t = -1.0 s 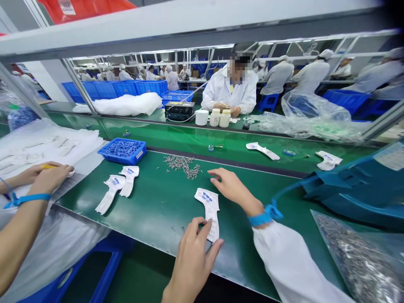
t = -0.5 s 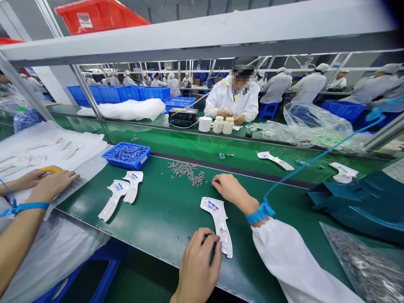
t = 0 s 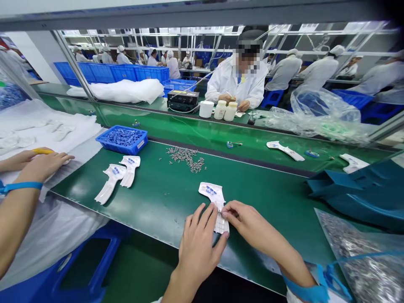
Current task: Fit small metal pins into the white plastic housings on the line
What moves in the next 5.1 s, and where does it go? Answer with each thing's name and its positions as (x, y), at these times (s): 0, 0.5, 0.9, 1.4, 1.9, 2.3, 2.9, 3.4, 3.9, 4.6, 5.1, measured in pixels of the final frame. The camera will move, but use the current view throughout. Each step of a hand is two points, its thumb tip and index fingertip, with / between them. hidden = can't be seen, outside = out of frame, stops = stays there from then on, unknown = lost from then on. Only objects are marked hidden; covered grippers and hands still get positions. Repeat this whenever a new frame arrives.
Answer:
white plastic housing with blue print: (217, 203) (217, 201) (219, 199) (228, 196) (268, 119) stops
white plastic housing with blue print: (130, 169) (130, 169) (130, 169) (130, 169) (147, 166) (146, 166) (210, 205) (214, 209) stops
left hand: (223, 232)/(219, 207) (224, 233)/(220, 208) (225, 232)/(220, 208) (220, 231)/(218, 205) (167, 179)/(167, 172) (166, 183)/(166, 175) (217, 238)/(226, 229) (218, 234)/(213, 210) (220, 236)/(214, 212) stops
right hand: (223, 211)/(223, 218) (224, 208)/(223, 215) (223, 209)/(225, 207) (217, 207)/(217, 205) unknown

